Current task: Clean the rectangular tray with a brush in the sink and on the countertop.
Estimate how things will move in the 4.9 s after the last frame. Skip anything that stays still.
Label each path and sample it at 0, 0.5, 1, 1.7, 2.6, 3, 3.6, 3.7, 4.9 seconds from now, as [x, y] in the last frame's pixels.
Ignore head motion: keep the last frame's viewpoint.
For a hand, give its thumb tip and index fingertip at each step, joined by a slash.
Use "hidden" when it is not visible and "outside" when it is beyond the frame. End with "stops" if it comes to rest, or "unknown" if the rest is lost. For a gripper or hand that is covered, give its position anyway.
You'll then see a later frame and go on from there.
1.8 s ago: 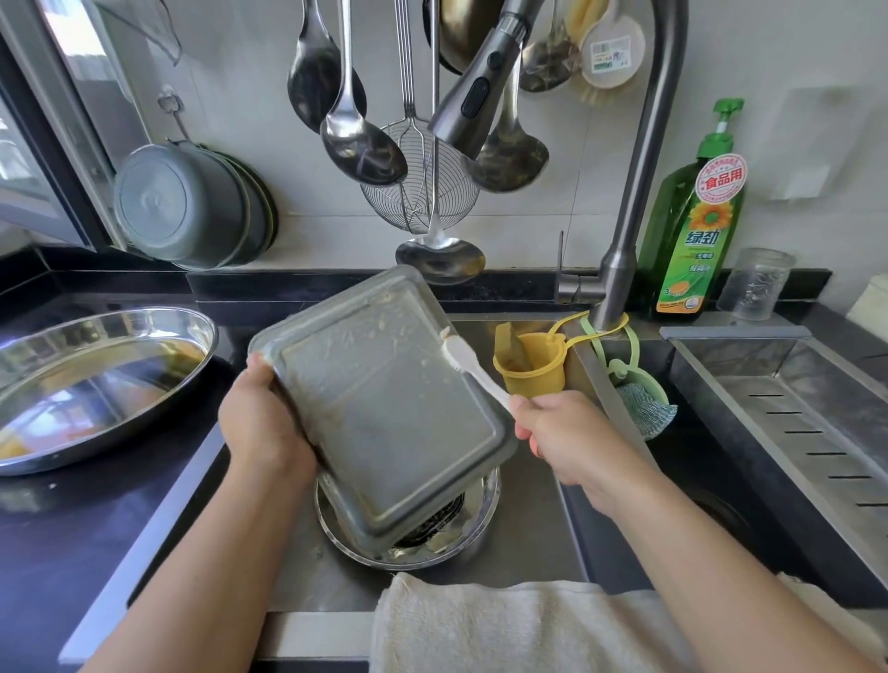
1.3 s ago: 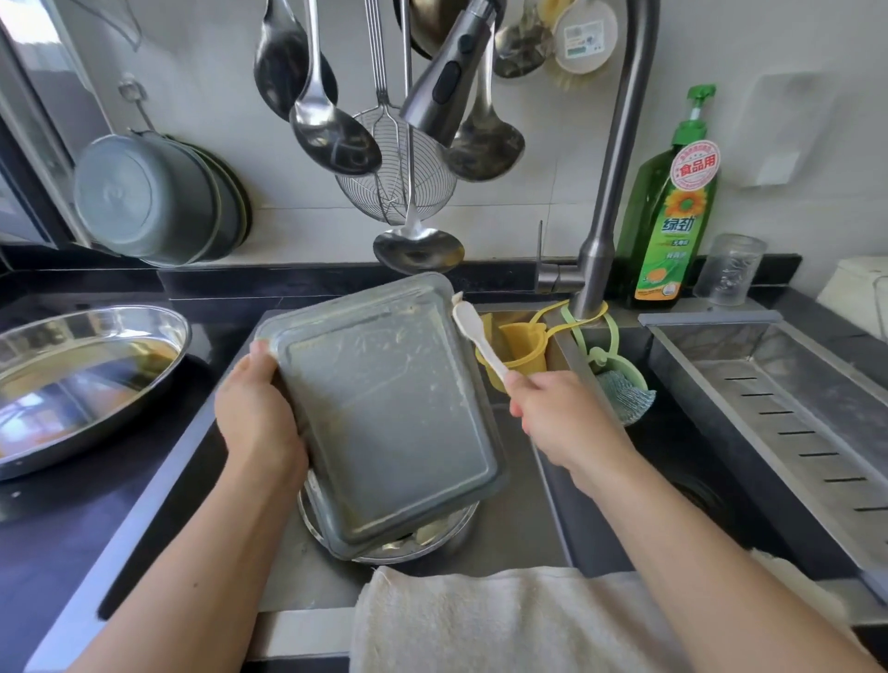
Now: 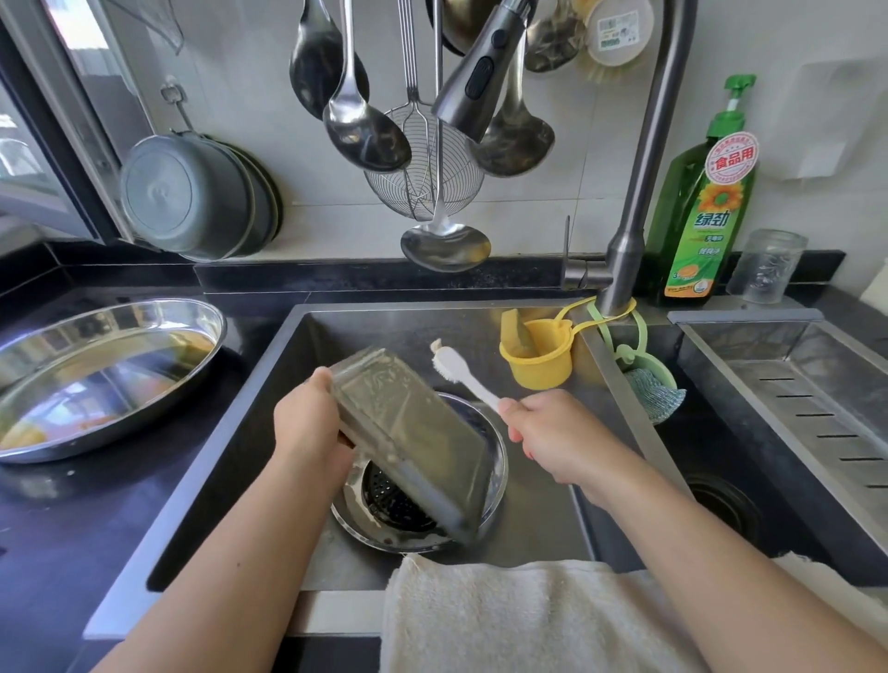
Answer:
gray rectangular tray: [413, 444] [411, 387] [413, 378] [257, 429] [115, 604] [126, 598] [128, 593] [127, 602] [140, 615]
white cleaning brush: [469, 380] [440, 395] [480, 400] [369, 473] [107, 625] outside [37, 622] [101, 526] [48, 488]
left hand: [337, 376]/[351, 377] [359, 387]/[380, 388] [341, 382]/[360, 382] [185, 490]/[197, 480] outside outside outside outside outside
right hand: [502, 395]/[517, 436] [477, 406]/[502, 454] [517, 414]/[537, 444] [425, 466]/[469, 523] [149, 600]/[225, 620] [91, 666]/[208, 649] [81, 588]/[152, 602] [126, 514]/[187, 538] [101, 450]/[132, 465]

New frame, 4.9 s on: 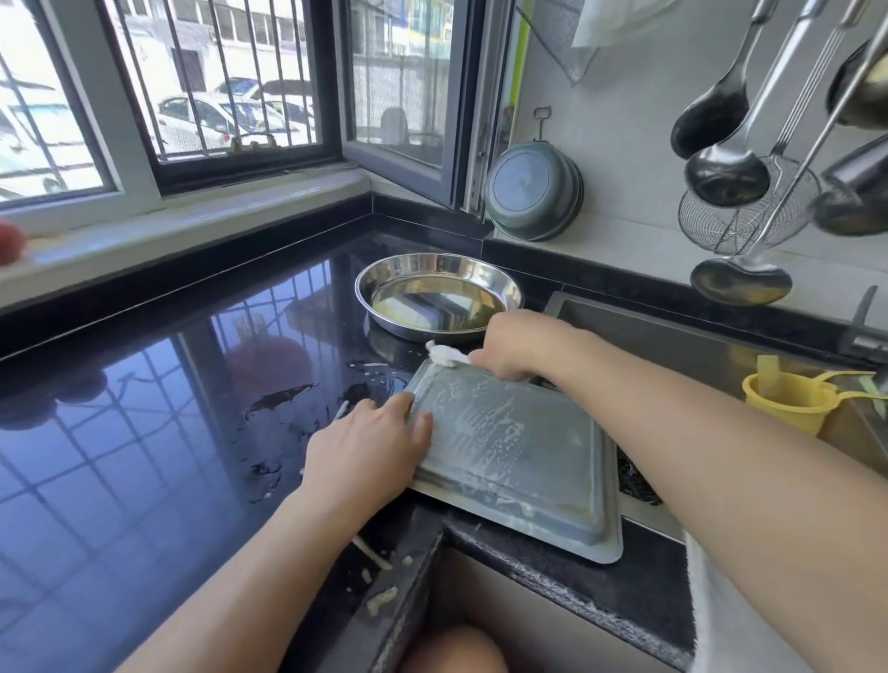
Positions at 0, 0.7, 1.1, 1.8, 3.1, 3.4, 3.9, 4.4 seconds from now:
white cleaning brush: [459, 358] [598, 399] [562, 397] [531, 402] [603, 406] [592, 436] [546, 468] [574, 538]
left hand: [422, 404]/[410, 398] [423, 402]/[408, 399] [422, 402]/[409, 398] [421, 404]/[410, 406] [425, 401]/[413, 394] [423, 404]/[411, 402] [422, 403]/[410, 401] [418, 405]/[405, 427]
right hand: [492, 346]/[510, 363] [619, 392]/[664, 430] [574, 398]/[620, 429] [544, 400]/[595, 425] [618, 404]/[667, 437] [606, 438]/[662, 477] [569, 465]/[631, 500] [624, 580]/[682, 606]

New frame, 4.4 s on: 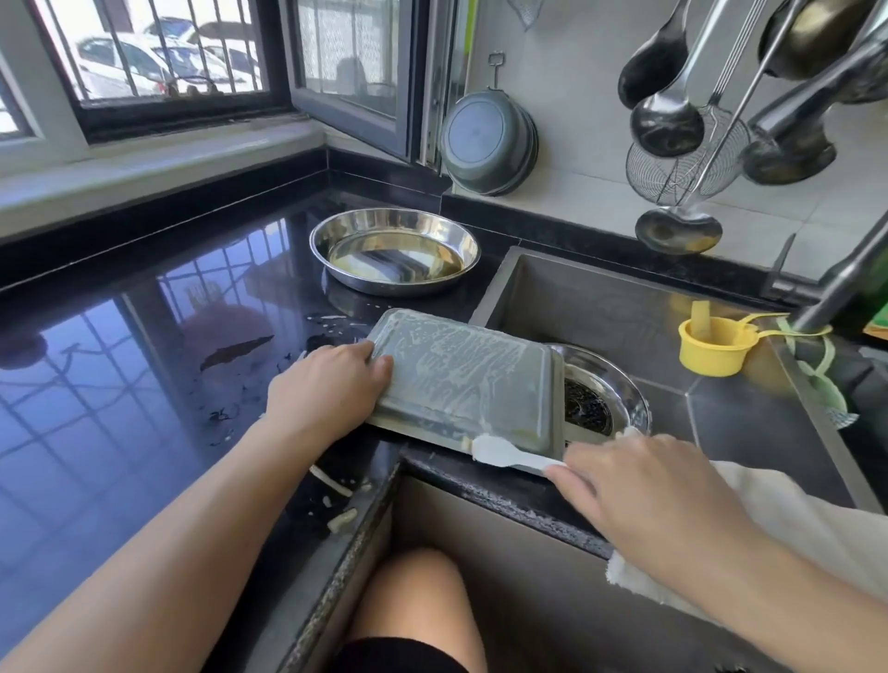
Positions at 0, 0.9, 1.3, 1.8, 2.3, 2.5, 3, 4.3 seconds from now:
white cleaning brush: [519, 459] [448, 439] [515, 421] [507, 418] [521, 419] [571, 431] [552, 401] [472, 400]
left hand: [375, 350]/[364, 373] [382, 350]/[368, 355] [382, 348]/[369, 356] [383, 347]/[368, 352] [381, 348]/[369, 351] [380, 349]/[368, 354] [384, 348]/[369, 352] [382, 347]/[370, 367]
right hand: [562, 491]/[607, 505] [465, 434]/[513, 462] [539, 424]/[599, 455] [533, 419]/[596, 434] [546, 420]/[610, 427] [597, 432]/[654, 448] [571, 408]/[621, 438] [492, 403]/[549, 425]

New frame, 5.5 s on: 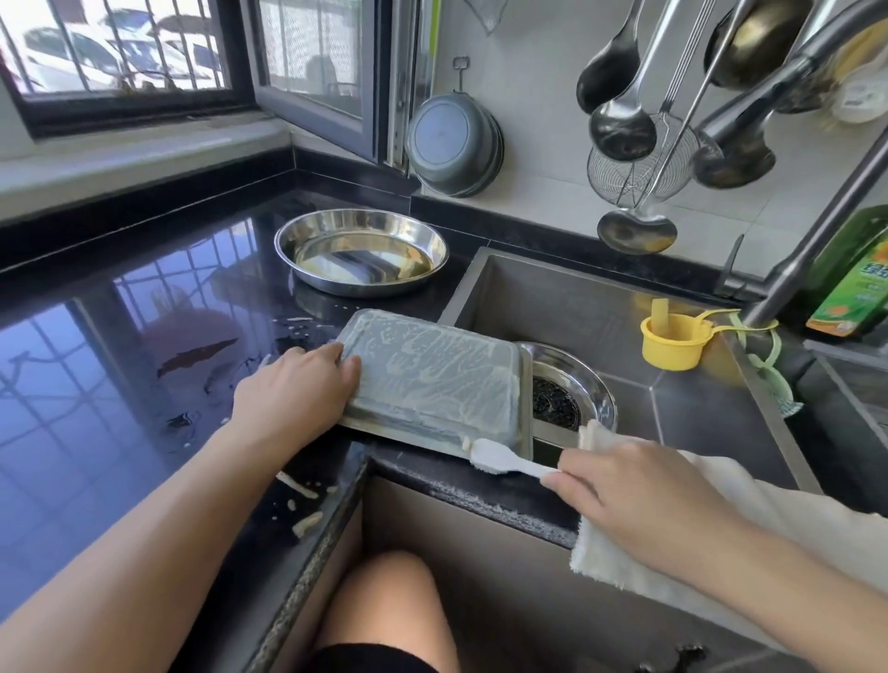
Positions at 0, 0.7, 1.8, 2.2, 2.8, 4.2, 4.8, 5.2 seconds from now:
gray rectangular tray: [433, 380] [429, 379] [414, 371] [413, 376] [406, 376] [403, 386] [401, 387] [416, 415]
white cleaning brush: [516, 463] [535, 462] [528, 456] [539, 445] [516, 392] [514, 440] [512, 464] [558, 427]
left hand: [346, 350]/[335, 373] [347, 349]/[332, 359] [335, 350]/[322, 359] [420, 377]/[411, 332] [433, 398]/[438, 356] [430, 407]/[430, 364] [431, 408]/[433, 365] [427, 442]/[447, 403]
right hand: [548, 467]/[586, 491] [559, 450]/[612, 489] [556, 448]/[614, 488] [571, 471]/[517, 438] [544, 425]/[517, 406] [508, 492]/[528, 431] [523, 505]/[514, 494] [597, 453]/[560, 434]

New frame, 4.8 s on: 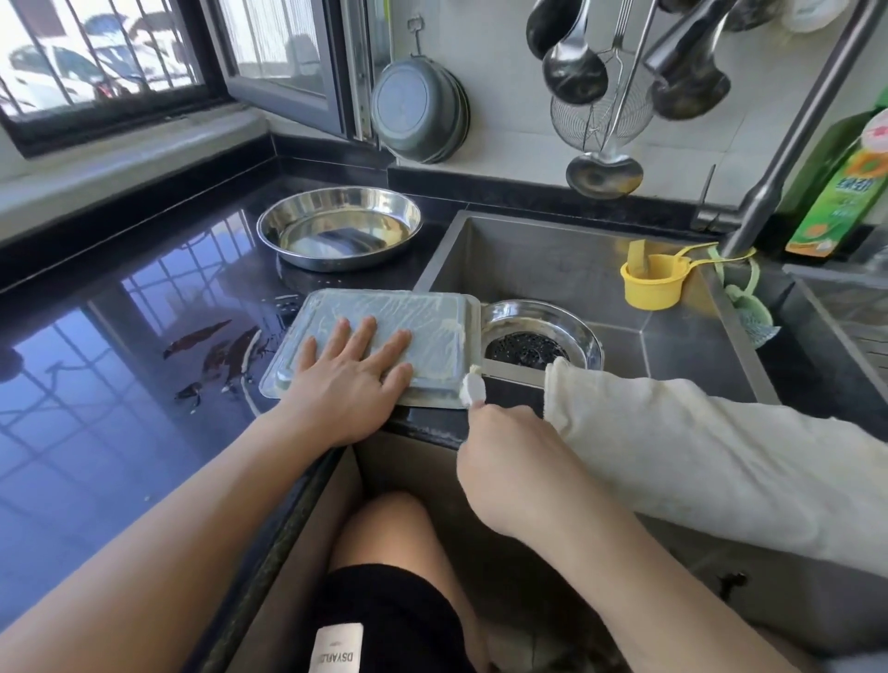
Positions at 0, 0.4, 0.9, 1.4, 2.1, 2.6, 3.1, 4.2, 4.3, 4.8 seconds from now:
gray rectangular tray: [377, 344] [388, 365] [389, 368] [386, 355] [367, 351] [371, 347] [375, 346] [379, 343] [381, 343] [384, 353]
white cleaning brush: [475, 398] [514, 362] [465, 378] [497, 341] [434, 320] [499, 379] [478, 379] [456, 356] [452, 338] [535, 293]
left hand: [405, 359]/[407, 322] [397, 387]/[418, 354] [375, 370]/[397, 348] [413, 410]/[403, 352] [380, 373]/[394, 341] [383, 355]/[401, 334] [383, 355]/[405, 333] [359, 356]/[373, 327] [360, 354]/[374, 326] [395, 439]/[405, 347]
right hand: [484, 431]/[479, 424] [548, 380]/[519, 369] [494, 386]/[447, 370] [531, 338]/[493, 336] [455, 329]/[443, 330] [538, 372]/[479, 362] [511, 366]/[487, 379] [502, 348]/[444, 350] [495, 332]/[440, 330] [572, 322]/[521, 280]

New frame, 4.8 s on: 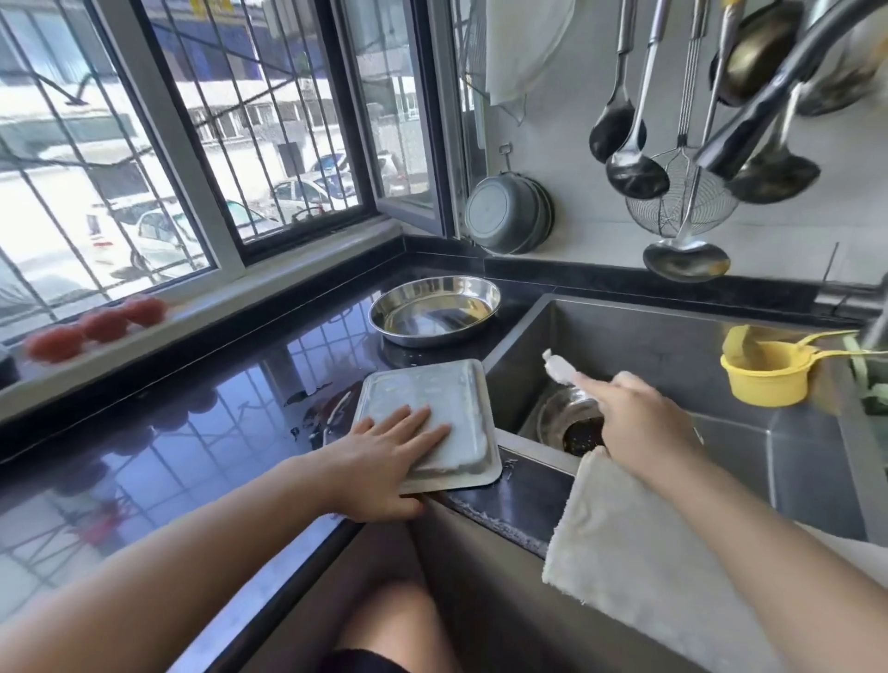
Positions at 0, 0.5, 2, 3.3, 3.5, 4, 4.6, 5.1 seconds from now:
gray rectangular tray: [426, 422] [430, 304] [640, 380] [436, 392] [404, 413] [407, 425] stops
white cleaning brush: [576, 379] [647, 364] [798, 253] [489, 350] [429, 386] [413, 409] [368, 399] [381, 380]
metal faucet lever: [828, 272] [828, 272] [827, 252] [730, 267] hidden hidden hidden hidden
left hand: [424, 501]/[447, 419] [375, 321]/[399, 306] [581, 389]/[582, 379] [368, 374]/[377, 386] [341, 378]/[349, 396] [322, 414]/[327, 407] [321, 423]/[314, 439] [326, 425]/[313, 439]
right hand: [618, 411]/[559, 365] [666, 392]/[642, 359] [820, 294]/[828, 293] [519, 353]/[488, 340] [455, 385]/[426, 370] [428, 400]/[407, 399] [392, 396]/[359, 392] [400, 375]/[376, 369]

